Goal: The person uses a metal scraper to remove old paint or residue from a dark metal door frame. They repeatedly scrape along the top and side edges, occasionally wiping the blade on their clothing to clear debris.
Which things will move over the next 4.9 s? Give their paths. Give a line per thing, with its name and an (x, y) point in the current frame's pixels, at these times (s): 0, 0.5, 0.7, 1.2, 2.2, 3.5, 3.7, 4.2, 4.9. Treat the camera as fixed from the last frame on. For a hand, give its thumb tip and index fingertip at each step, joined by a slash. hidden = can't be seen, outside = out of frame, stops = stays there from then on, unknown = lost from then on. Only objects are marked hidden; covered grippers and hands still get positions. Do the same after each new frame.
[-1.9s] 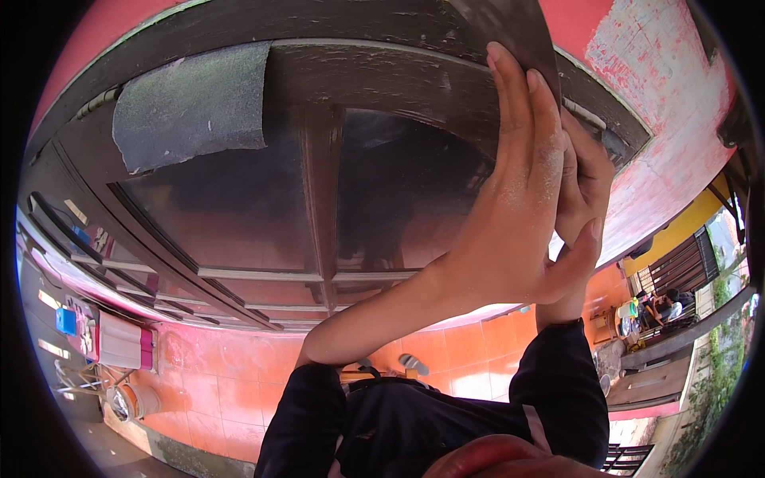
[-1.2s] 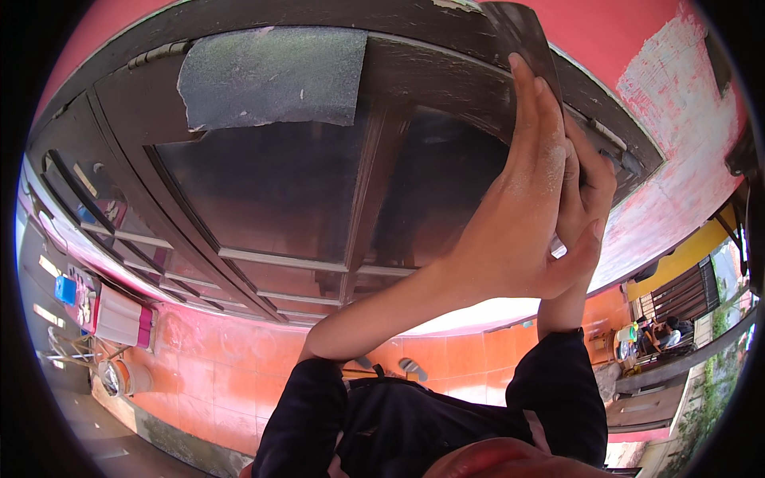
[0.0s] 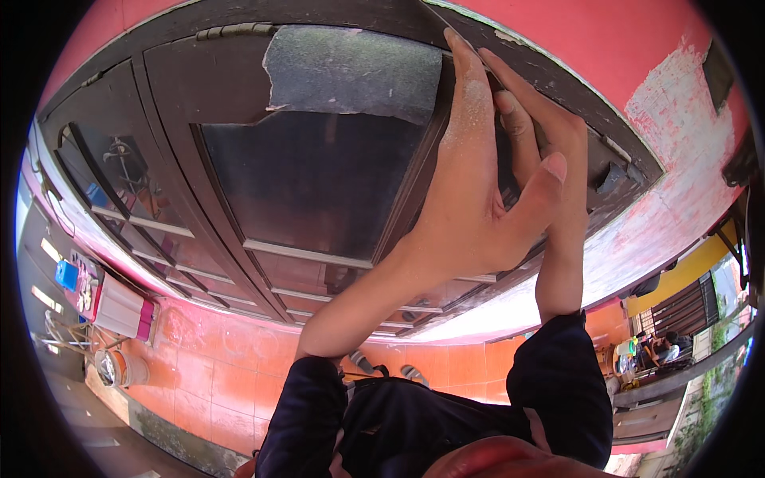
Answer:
metal scraper with wooden handle: (469, 50) (557, 84) (563, 76) (545, 67) (421, 14) outside (417, 8) outside (336, 3)
left hand: (553, 177)/(460, 42) (594, 219)/(552, 89) (606, 217)/(566, 91) (597, 204)/(540, 79) (538, 100)/(517, 70) (534, 154)/(408, 21) (542, 184)/(429, 35) (526, 139)/(394, 10) (484, 154)/(338, 20)
right hand: (501, 105)/(494, 63) (570, 129)/(559, 109) (583, 118)/(562, 95) (563, 109)/(545, 81) (467, 78)/(447, 32) (438, 60)/(430, 31) (449, 61)/(442, 29) (429, 54)/(413, 15) (377, 64)/(371, 11)

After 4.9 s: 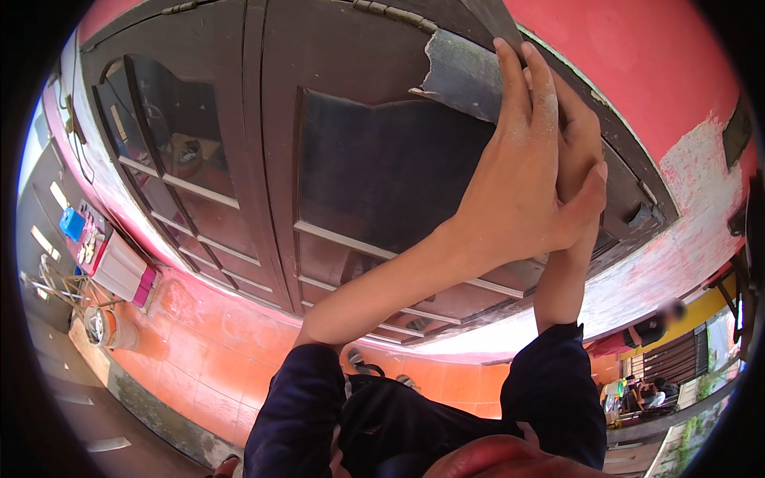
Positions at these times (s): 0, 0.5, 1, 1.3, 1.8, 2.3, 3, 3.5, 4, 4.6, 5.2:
metal scraper with wooden handle: (508, 36) (502, 33) (517, 42) (540, 58) (542, 58) (515, 41) (561, 72) (560, 64) (569, 73) (580, 82) (422, 317)
left hand: (587, 180)/(520, 54) (583, 180)/(516, 42) (586, 193)/(523, 59) (599, 212)/(547, 76) (602, 217)/(549, 80) (586, 202)/(533, 59) (608, 219)/(572, 94) (622, 217)/(572, 92) (633, 219)/(582, 97) (623, 224)/(583, 102) (437, 366)/(430, 363)

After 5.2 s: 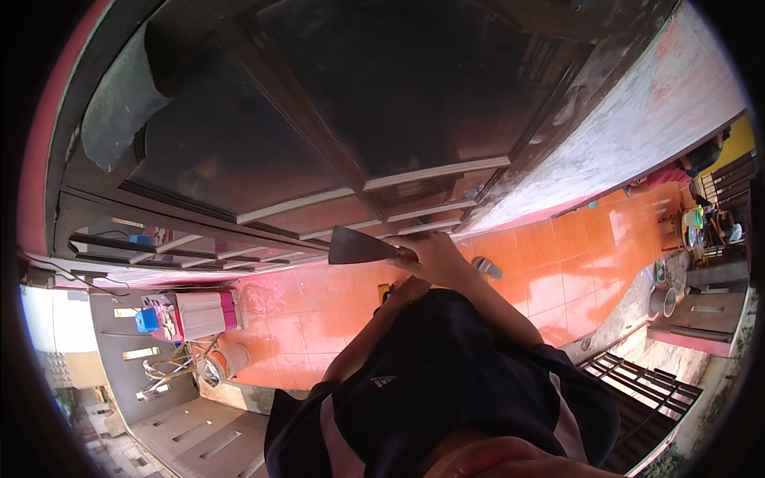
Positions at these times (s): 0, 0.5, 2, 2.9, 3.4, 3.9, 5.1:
metal scraper with wooden handle: (373, 249) hidden (322, 311) hidden hidden (623, 329) (535, 218)
left hand: (447, 275)/(446, 268) (405, 283)/(437, 251) (446, 271)/(470, 261) (395, 310)/(401, 264) (324, 310)/(358, 276) (422, 305)/(422, 307) (528, 262)/(513, 221)
right hand: (392, 261)/(386, 237) (336, 468)/(327, 464) (349, 300)/(336, 295) (404, 353)/(395, 349) (363, 410)/(358, 402) (585, 310)/(581, 318) (553, 214)/(583, 201)

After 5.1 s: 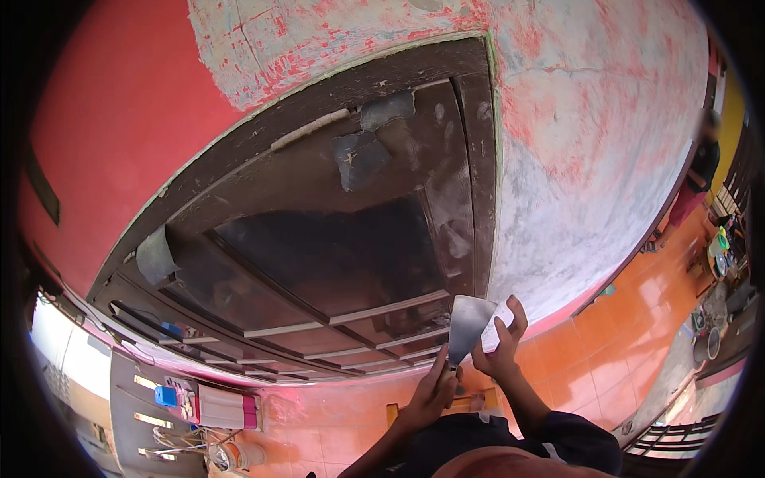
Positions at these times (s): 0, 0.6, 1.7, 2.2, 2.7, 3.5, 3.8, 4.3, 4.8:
metal scraper with wooden handle: (463, 337) (530, 204) (528, 149) (515, 152) (510, 148) (530, 148) (541, 117) (537, 101) (536, 114)
left hand: (454, 377)/(442, 342) (539, 254)/(503, 208) (528, 192)/(491, 139) (499, 194)/(493, 140) (493, 184)/(499, 135) (521, 212)/(508, 156) (550, 184)/(513, 125) (551, 168)/(507, 118) (563, 177)/(510, 123)
right hand: (480, 332)/(493, 317) (493, 164)/(515, 182) (492, 95)/(494, 112) (488, 113)/(487, 116) (489, 102)/(487, 110) (497, 82)/(504, 119) (492, 59)/(510, 82) (479, 49)/(502, 73) (478, 58)/(503, 76)

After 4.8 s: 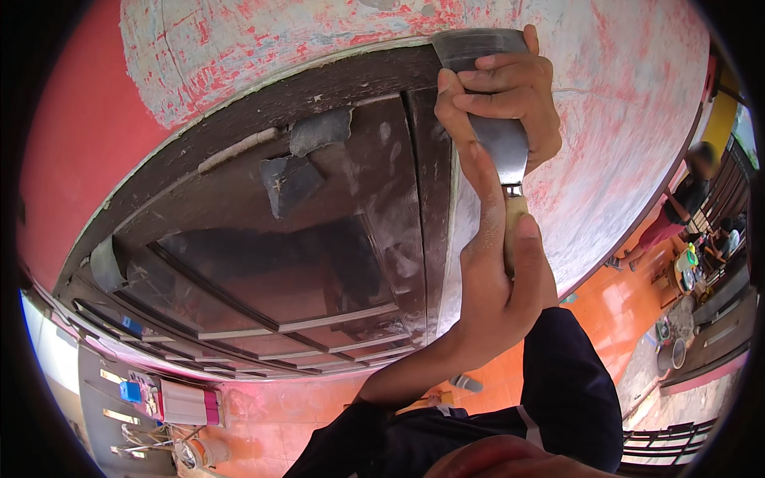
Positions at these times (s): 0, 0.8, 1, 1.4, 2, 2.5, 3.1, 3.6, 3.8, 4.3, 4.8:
metal scraper with wooden handle: (502, 146) (490, 149) (490, 154) (482, 157) (480, 163) (424, 177) (467, 168) (452, 168) (390, 177) (399, 185) (381, 189)
left hand: (524, 222)/(470, 152) (502, 225)/(453, 158) (489, 229)/(449, 158) (469, 237)/(440, 156) (461, 239)/(433, 153) (409, 259)/(392, 167) (464, 253)/(433, 157) (449, 261)/(411, 160) (373, 270)/(356, 167) (388, 270)/(372, 179) (377, 278)/(352, 176)
right hand: (439, 74)/(466, 98) (429, 82)/(446, 115) (436, 80)/(448, 116) (434, 79)/(451, 123) (428, 79)/(447, 140) (385, 88)/(410, 138) (409, 68)/(436, 131) (384, 67)/(413, 127) (349, 77)/(378, 141) (340, 84)/(369, 152) (334, 86)/(358, 156)

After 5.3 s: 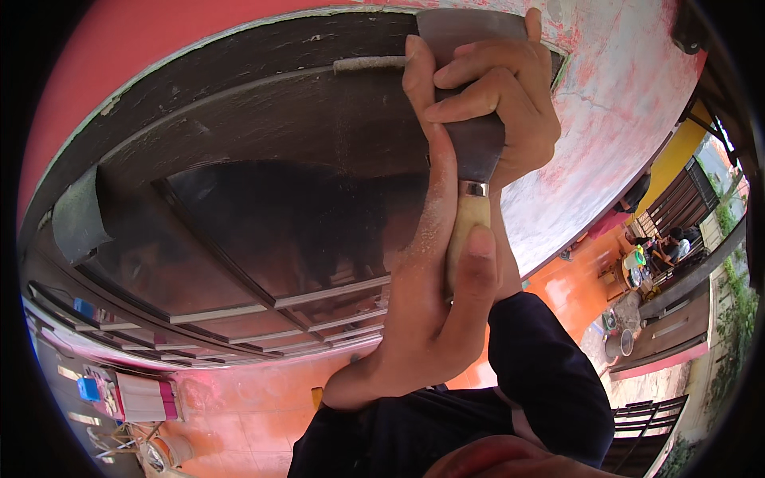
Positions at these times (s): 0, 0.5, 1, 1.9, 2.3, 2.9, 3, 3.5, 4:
metal scraper with wooden handle: (477, 143) (405, 147) (461, 276) (437, 300) (446, 300) (456, 291) (454, 290) (483, 283) (495, 264)
small creased dark sandpaper scrap: (429, 117) (429, 117) (429, 117) (437, 124) (474, 130) (471, 117) (462, 115) (477, 122) (479, 135)
left hand: (484, 234)/(435, 134) (382, 239)/(362, 148) (442, 322)/(445, 291) (452, 127)/(413, 108) (475, 86)/(458, 104) (475, 61)/(467, 97) (474, 61)/(458, 87) (487, 70)/(468, 93) (471, 87)/(431, 116)
right hand: (420, 43)/(442, 109) (349, 54)/(365, 102) (458, 299)/(450, 282) (430, 343)/(420, 333) (443, 339)/(438, 331) (453, 330)/(445, 320) (454, 329)/(446, 319) (477, 318)/(472, 309) (503, 297)/(493, 269)

